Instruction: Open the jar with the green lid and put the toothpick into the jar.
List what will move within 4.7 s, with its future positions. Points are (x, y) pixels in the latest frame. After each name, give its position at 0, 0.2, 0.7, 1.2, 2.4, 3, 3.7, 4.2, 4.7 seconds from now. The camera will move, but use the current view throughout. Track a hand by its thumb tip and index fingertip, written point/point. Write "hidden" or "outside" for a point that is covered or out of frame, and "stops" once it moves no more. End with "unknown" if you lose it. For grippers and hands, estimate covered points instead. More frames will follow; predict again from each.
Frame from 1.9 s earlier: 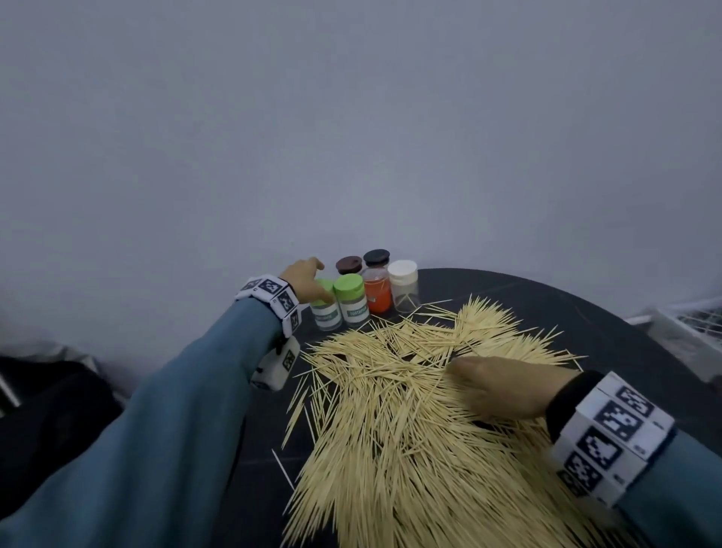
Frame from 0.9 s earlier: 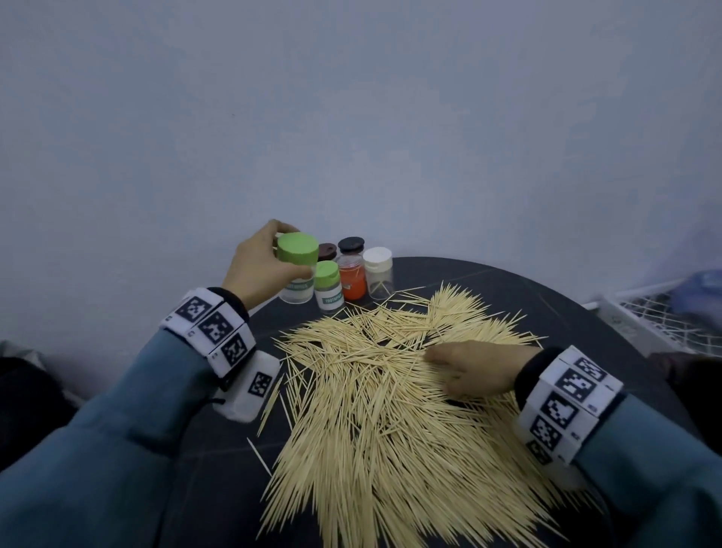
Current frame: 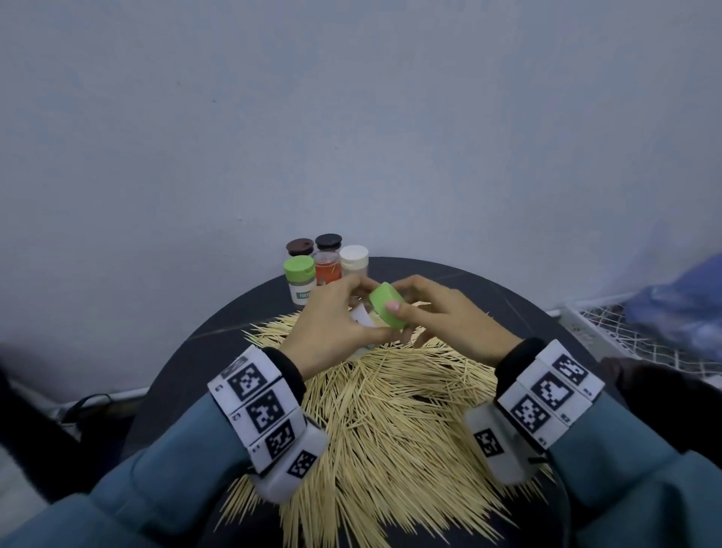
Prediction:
clear plastic jar with green and white label: (365, 321) (368, 323) (380, 331) (414, 305) (406, 315) (401, 317) (371, 300) (365, 311) (377, 334)
green jar lid: (387, 304) (392, 304) (407, 305) (464, 288) hidden hidden hidden hidden hidden
bunch of toothpicks: hidden hidden hidden hidden hidden hidden (443, 326) (421, 256) (411, 266)
left hand: (401, 332)/(388, 290) (406, 331)/(390, 286) (412, 337)/(398, 299) (437, 310)/(426, 272) (425, 322)/(419, 283) (418, 326)/(414, 288) (391, 307)/(387, 267) (385, 316)/(380, 280) (404, 336)/(395, 298)
right hand: (386, 301)/(382, 292) (389, 305)/(385, 289) (406, 304)/(389, 286) (456, 295)/(456, 270) (474, 362)/(458, 319) (454, 354)/(451, 339) (434, 321)/(439, 339) (412, 258)/(407, 260) (407, 250)/(400, 252)

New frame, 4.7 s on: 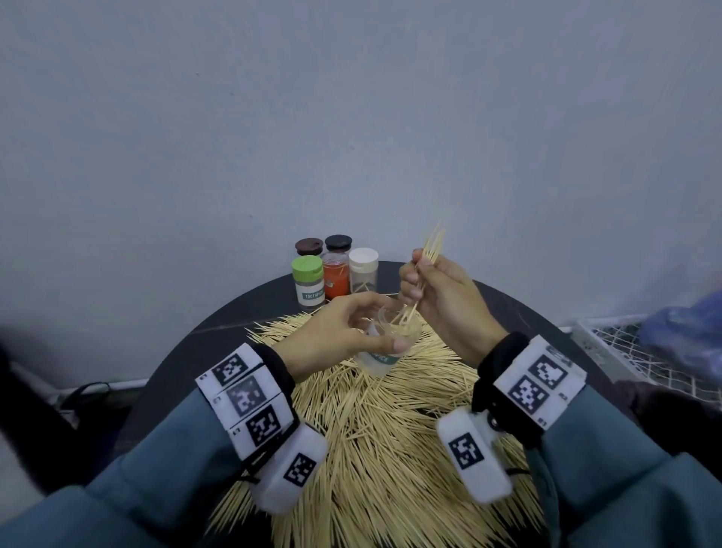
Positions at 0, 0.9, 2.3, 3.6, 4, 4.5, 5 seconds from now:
bunch of toothpicks: (423, 273) (384, 319) hidden hidden hidden hidden hidden
bunch of toothpicks: hidden hidden (436, 349) (390, 314) hidden hidden hidden
left hand: (412, 347)/(404, 306) (398, 327)/(398, 293) (399, 337)/(400, 300) (402, 325)/(398, 292) (400, 330)/(396, 299) (397, 331)/(395, 302) (395, 332)/(393, 301)
right hand: (419, 257)/(412, 258) (421, 277)/(408, 279) (426, 333)/(430, 350) (397, 282)/(381, 290) (418, 303)/(415, 298) (402, 384)/(405, 365) (404, 363)/(412, 368)

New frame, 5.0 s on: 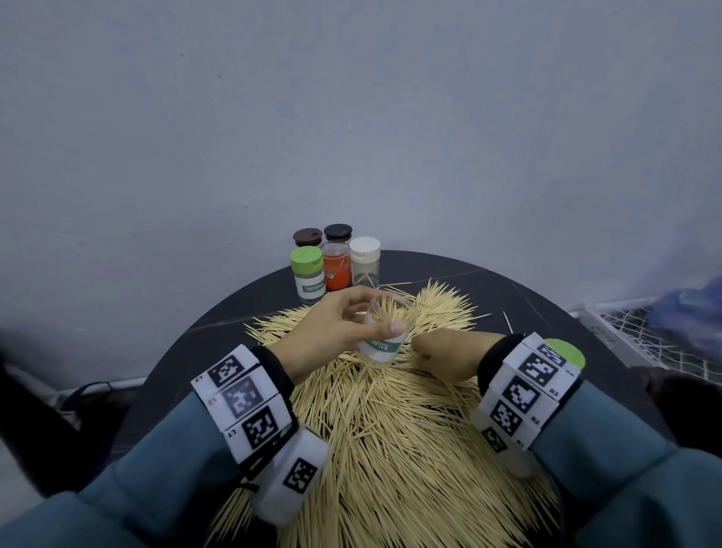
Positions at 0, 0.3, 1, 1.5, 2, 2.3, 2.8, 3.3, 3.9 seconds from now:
clear plastic jar with green and white label: (385, 329) (384, 328) (380, 325) (382, 342) (386, 327) (385, 328) (386, 330) (380, 318) (384, 312)
bunch of toothpicks: hidden (428, 353) (423, 288) (442, 251) (399, 288) (392, 305) hidden hidden hidden
left hand: (402, 325)/(398, 292) (401, 325)/(399, 292) (397, 324)/(393, 289) (405, 342)/(403, 305) (404, 321)/(397, 289) (401, 321)/(399, 291) (402, 324)/(400, 288) (397, 311)/(395, 282) (402, 307)/(395, 276)
right hand: (411, 356)/(419, 361) (418, 345)/(421, 361) (415, 284)/(408, 290) (438, 237)/(429, 237) (395, 273)/(373, 275) (415, 252)/(403, 278) (394, 273)/(367, 263) (413, 299)/(407, 287) (443, 322)/(426, 299)

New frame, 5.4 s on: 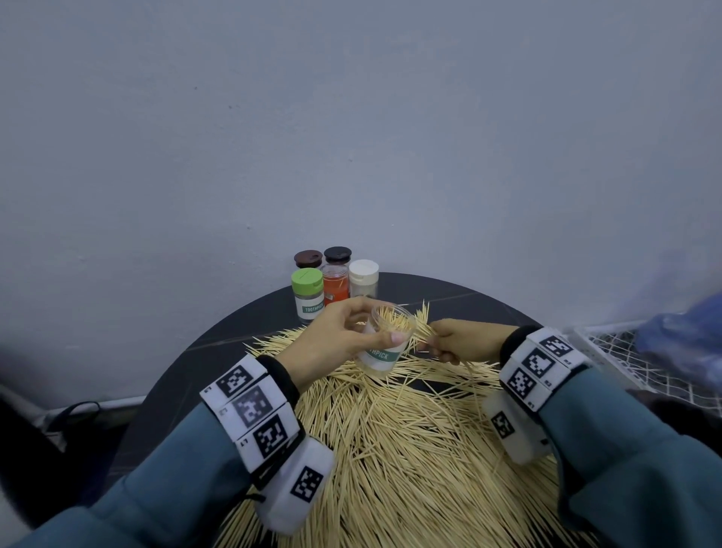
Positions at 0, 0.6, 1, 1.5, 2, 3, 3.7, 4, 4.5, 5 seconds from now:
bunch of toothpicks: (426, 334) (433, 267) (405, 285) (392, 316) (389, 323) hidden hidden hidden hidden hidden
left hand: (403, 333)/(397, 304) (405, 338)/(402, 311) (405, 338)/(398, 299) (401, 334)/(395, 302) (402, 335)/(396, 305) (393, 345)/(394, 316) (403, 348)/(398, 317) (395, 331)/(391, 305) (394, 335)/(386, 306) (401, 352)/(395, 311)
right hand: (432, 338)/(429, 354) (425, 248)/(417, 255) (399, 277)/(382, 284) (392, 291)/(373, 303) (397, 290)/(372, 301) (366, 325)/(355, 303) (373, 318)/(367, 316) (397, 294)/(394, 291) (391, 313)/(392, 305) (392, 326)/(403, 306)

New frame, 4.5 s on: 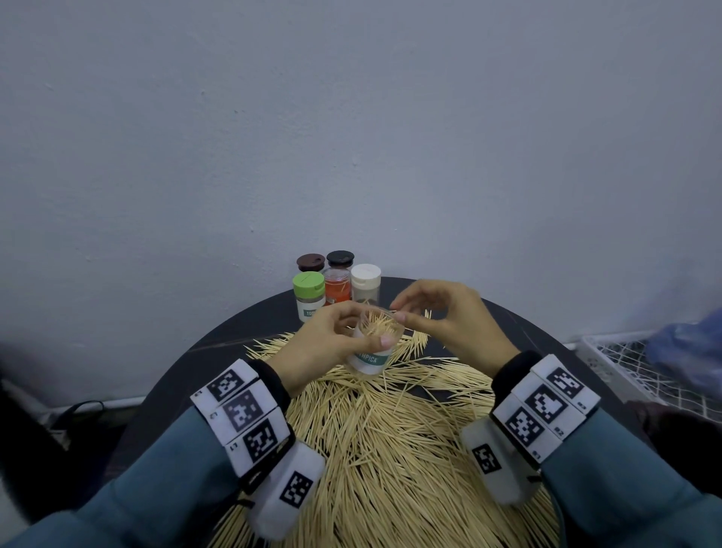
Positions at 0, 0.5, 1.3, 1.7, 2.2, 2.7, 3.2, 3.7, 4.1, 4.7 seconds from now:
clear plastic jar with green and white label: (375, 342) (377, 346) (380, 351) (379, 354) (379, 355) (378, 356) (381, 354) (386, 375) (385, 358) (382, 358)
bunch of toothpicks: hidden hidden hidden hidden hidden (430, 365) (424, 341) (432, 284) (405, 302) (395, 321)
left hand: (392, 340)/(385, 311) (399, 357)/(394, 316) (400, 352)/(397, 317) (401, 357)/(398, 320) (401, 357)/(397, 320) (402, 359)/(396, 319) (400, 358)/(396, 320) (407, 372)/(405, 339) (406, 348)/(397, 314) (408, 348)/(391, 315)
right hand: (390, 317)/(390, 309) (390, 331)/(402, 311) (464, 396)/(452, 346) (461, 418)/(448, 367) (437, 395)/(434, 376) (422, 371)/(428, 382) (408, 337)/(416, 351) (424, 264)/(418, 269) (393, 300)/(381, 298) (394, 300)/(378, 311)

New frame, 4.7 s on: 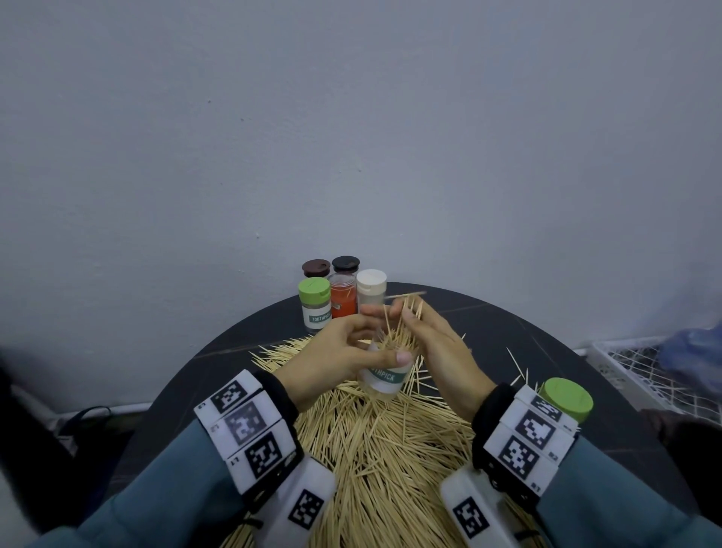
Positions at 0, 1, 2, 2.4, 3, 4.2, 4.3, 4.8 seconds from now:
clear plastic jar with green and white label: (388, 365) (379, 354) (365, 331) (366, 333) (354, 315) stops
bunch of toothpicks: (402, 328) (385, 337) hidden hidden hidden hidden hidden hidden
left hand: (415, 355)/(397, 321) (400, 352)/(392, 320) (393, 361)/(385, 308) (396, 361)/(386, 307) (375, 323)/(359, 284) stops
right hand: (400, 307)/(384, 317) (387, 320)/(377, 315) (383, 332)/(380, 327) (385, 334)/(385, 329) (453, 323)/(427, 306) (424, 372)/(439, 350) (411, 380)/(445, 372) (401, 381)/(409, 365)

